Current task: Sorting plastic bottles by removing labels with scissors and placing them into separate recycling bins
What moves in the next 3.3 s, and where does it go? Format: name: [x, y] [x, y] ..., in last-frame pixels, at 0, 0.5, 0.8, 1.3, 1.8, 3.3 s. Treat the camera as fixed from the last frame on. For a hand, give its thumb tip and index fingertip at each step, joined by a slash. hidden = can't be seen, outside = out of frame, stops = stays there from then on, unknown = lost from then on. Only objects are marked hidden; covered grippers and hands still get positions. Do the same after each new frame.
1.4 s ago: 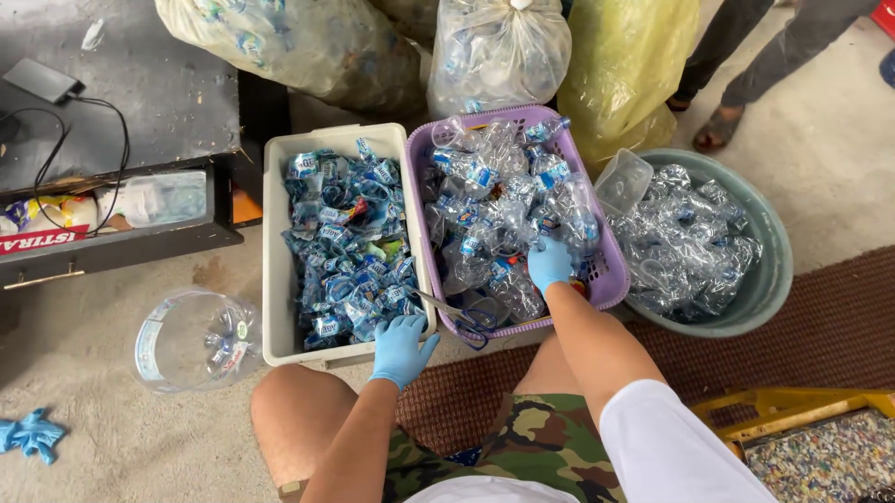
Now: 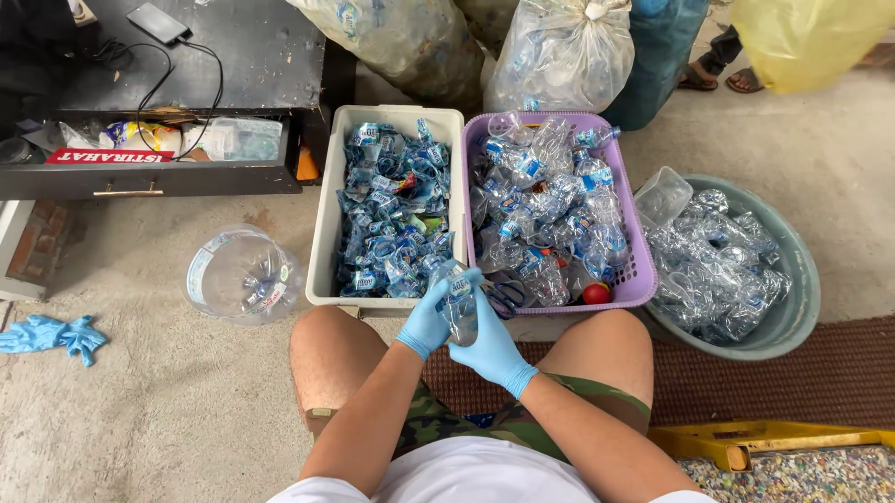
crumpled clear plastic bottle with blue label: [459, 305] [455, 308] [433, 310] [434, 310] [430, 307] [434, 296]
dark-handled scissors: [491, 289] [491, 289] [483, 284] [485, 285] [466, 333] [481, 283]
left hand: [450, 274]/[466, 261] [442, 276]/[443, 267] [412, 272]/[408, 265] [412, 268]/[420, 260] [401, 262]/[412, 252] [420, 299]/[412, 258]
right hand: [434, 340]/[470, 277] [446, 342]/[454, 313] [487, 298]/[492, 278] [502, 303]/[502, 280] [470, 335]/[464, 337] [491, 304]/[496, 289]

